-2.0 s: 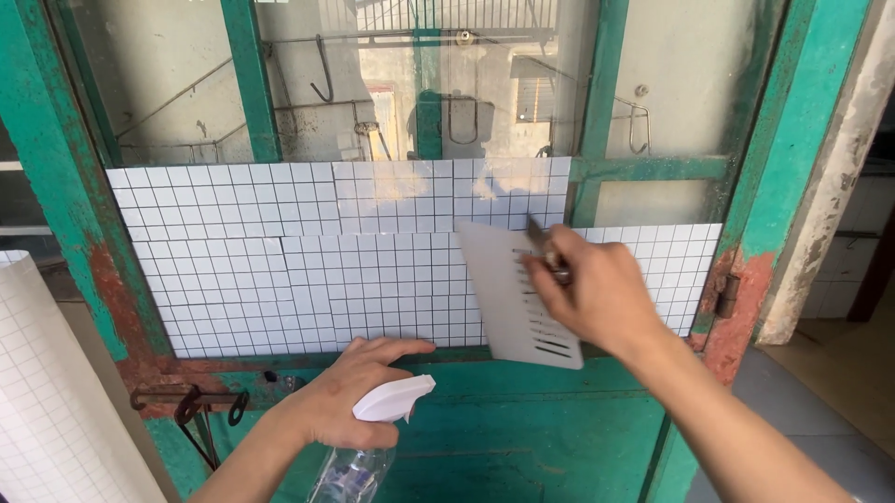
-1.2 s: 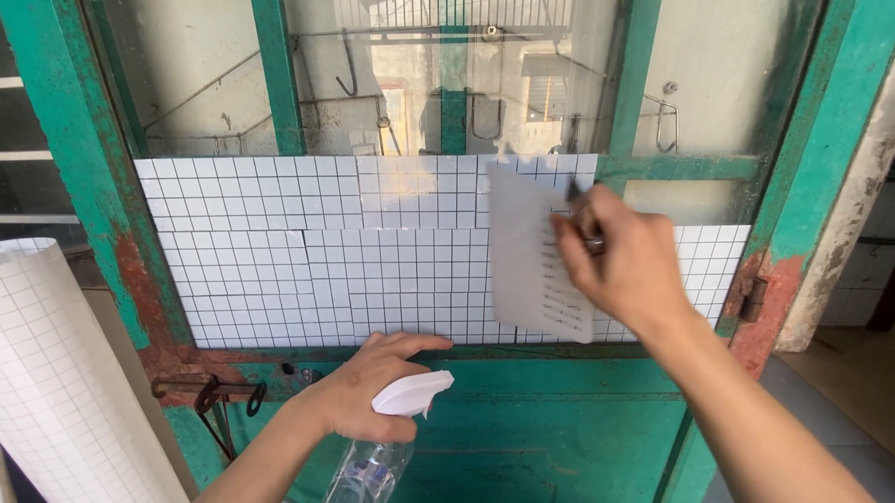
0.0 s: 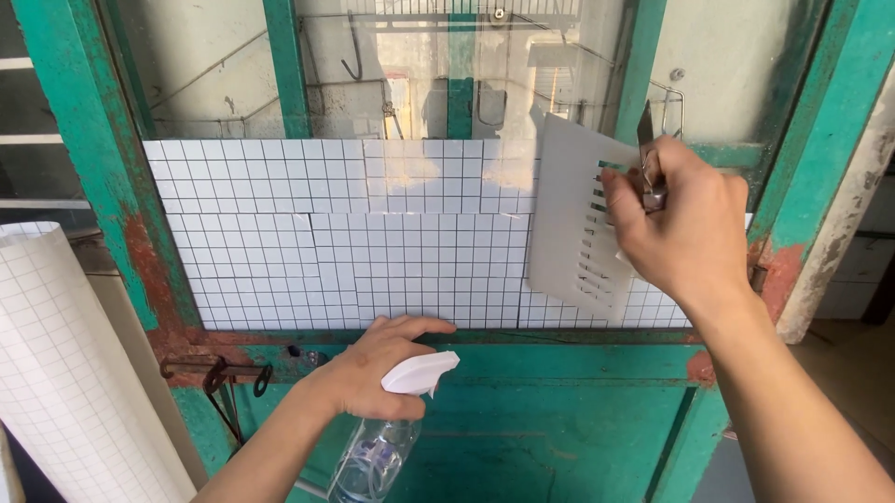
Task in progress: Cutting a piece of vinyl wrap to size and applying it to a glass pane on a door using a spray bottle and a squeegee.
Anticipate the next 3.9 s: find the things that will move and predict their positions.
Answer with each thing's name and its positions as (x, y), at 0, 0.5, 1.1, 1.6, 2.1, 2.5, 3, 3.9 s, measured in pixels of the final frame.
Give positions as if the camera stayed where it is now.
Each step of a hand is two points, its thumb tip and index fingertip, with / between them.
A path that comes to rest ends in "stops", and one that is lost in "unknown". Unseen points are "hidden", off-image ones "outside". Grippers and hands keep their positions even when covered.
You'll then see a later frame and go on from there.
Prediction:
white slotted plastic squeegee: (579, 218) (530, 214) (547, 180) (550, 218) (669, 212) (629, 235) (594, 225) (494, 198)
metal utility knife: (650, 179) (558, 166) (603, 127) (623, 183) (794, 188) (722, 228) (676, 217) (470, 301)
clear spray bottle with white trigger: (385, 430) (384, 428) (383, 432) (388, 429) (408, 409) (442, 384) (440, 377) (408, 400)
left hand: (418, 412)/(427, 393) (416, 413)/(427, 392) (418, 414)/(424, 396) (419, 415)/(429, 394) (426, 417)/(435, 394) (425, 371)/(451, 343) (432, 371)/(430, 383) (418, 417)/(427, 390)
right hand: (613, 177)/(657, 202) (556, 167)/(559, 175) (578, 131)/(598, 149) (579, 178)/(611, 198) (719, 171)/(760, 168) (671, 206)/(691, 238) (631, 195)/(668, 223) (495, 241)/(490, 224)

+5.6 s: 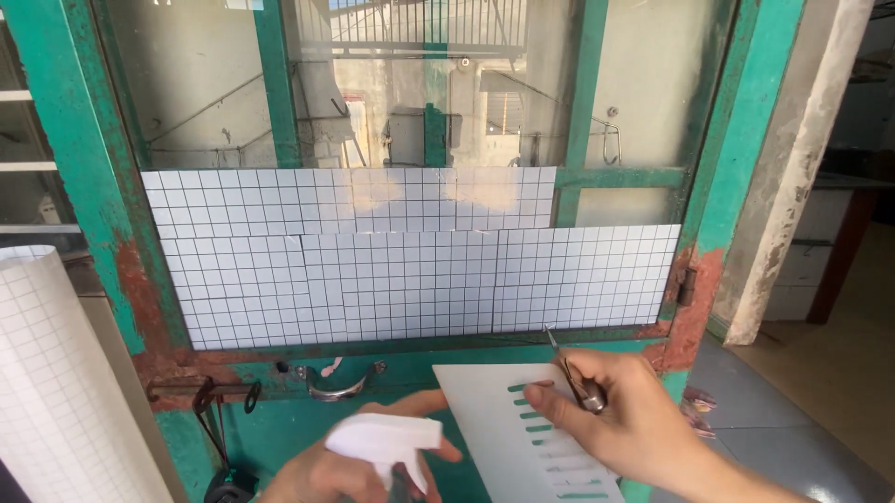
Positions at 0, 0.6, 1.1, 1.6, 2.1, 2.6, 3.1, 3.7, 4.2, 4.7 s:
metal utility knife: (583, 387) (639, 326) (611, 380) (682, 336) (589, 432) (585, 412) (450, 335) (312, 380) (259, 376) (187, 371)
clear spray bottle with white trigger: (389, 454) (455, 473) (511, 490) (509, 454) (536, 443) (404, 410) (63, 404) (111, 462) (71, 470) outside
small piece of grid-patterned vinyl: hidden (595, 314) (567, 360) (535, 329) (524, 295) (393, 259) (21, 193) (67, 271) (27, 262) outside
right hand: (529, 386)/(603, 401) (648, 233)/(625, 286) (601, 279)/(591, 336) (675, 287)/(641, 333) (516, 487)/(526, 391) (557, 350)/(543, 402) (391, 355)/(377, 353) (335, 361)/(347, 363) (355, 358)/(357, 349) (252, 371)/(213, 339)

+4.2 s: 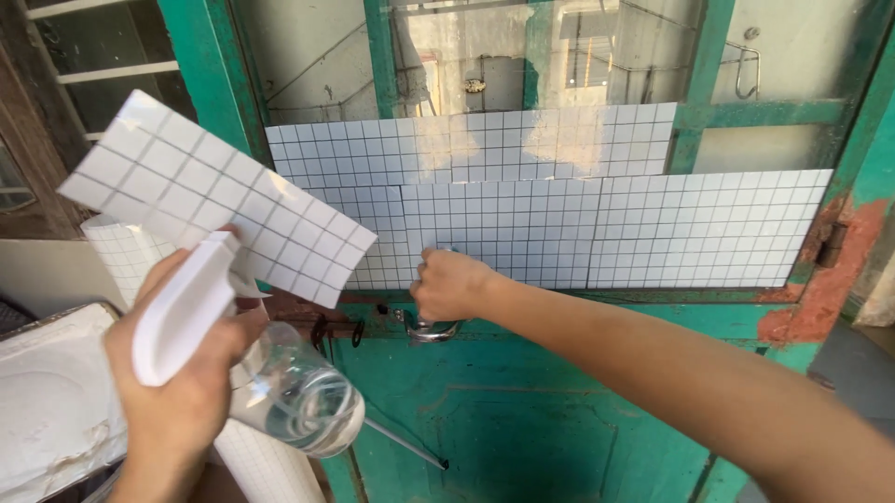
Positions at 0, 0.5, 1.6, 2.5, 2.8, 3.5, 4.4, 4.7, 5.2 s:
metal utility knife: (377, 314) (326, 303) (310, 321) (336, 320) (344, 320) stops
clear spray bottle with white trigger: (259, 370) (150, 375) (169, 384) (382, 342) (547, 317) (750, 298) (829, 307) (815, 300) (738, 308)
small piece of grid-patterned vinyl: (217, 200) (125, 206) (140, 201) (356, 189) (538, 190) (548, 56) (589, 110) (604, 128) (593, 128)
left hand: (261, 318)/(228, 248) (135, 333)/(100, 242) (173, 336)/(133, 246) (390, 297)/(355, 231) (583, 279)/(540, 215) (577, 175)/(541, 108) (588, 198)/(580, 150) (599, 203)/(597, 159) (588, 206)/(585, 163)
right hand: (453, 306)/(455, 298) (369, 311)/(335, 281) (346, 324)/(324, 316) (472, 294)/(469, 278) (514, 370)/(538, 264) (730, 260)/(768, 264) (831, 255)/(842, 242) (809, 256)/(814, 242) (716, 271)/(724, 257)

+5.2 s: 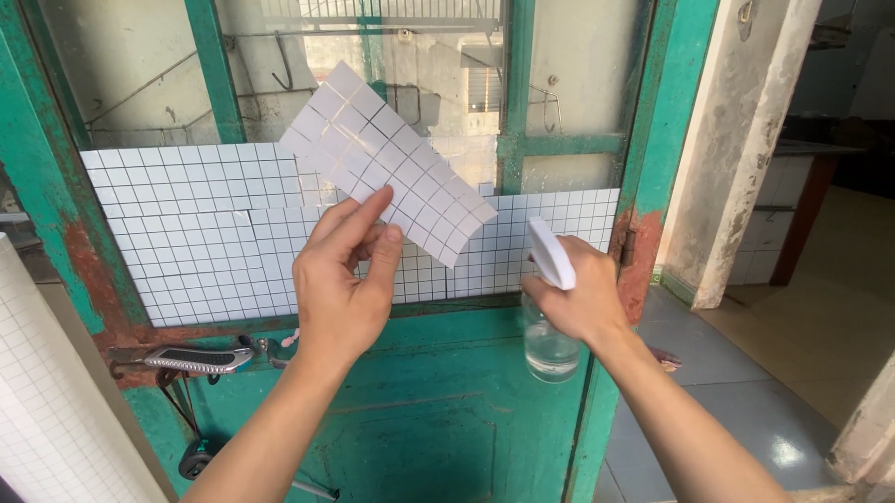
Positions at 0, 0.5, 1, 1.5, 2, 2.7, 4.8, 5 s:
clear spray bottle with white trigger: (551, 310) (591, 299) (593, 304) (635, 308) (638, 266) (641, 269) hidden hidden
small piece of grid-patterned vinyl: (386, 162) (374, 169) (467, 170) (528, 210) (568, 175) (603, 185) (570, 162) (568, 163)
left hand: (389, 231)/(385, 193) (377, 238)/(373, 200) (476, 248)/(458, 196) (492, 241)/(485, 213) (515, 168)/(515, 130) (535, 180)/(540, 180) (527, 151)/(522, 148) (527, 152)/(518, 154)
right hand: (533, 280)/(540, 268) (580, 265)/(586, 253) (594, 277)/(592, 240) (642, 283)/(600, 218) (621, 253)/(622, 198) (641, 215)/(631, 206) (587, 380)/(592, 363) (589, 308)/(590, 290)

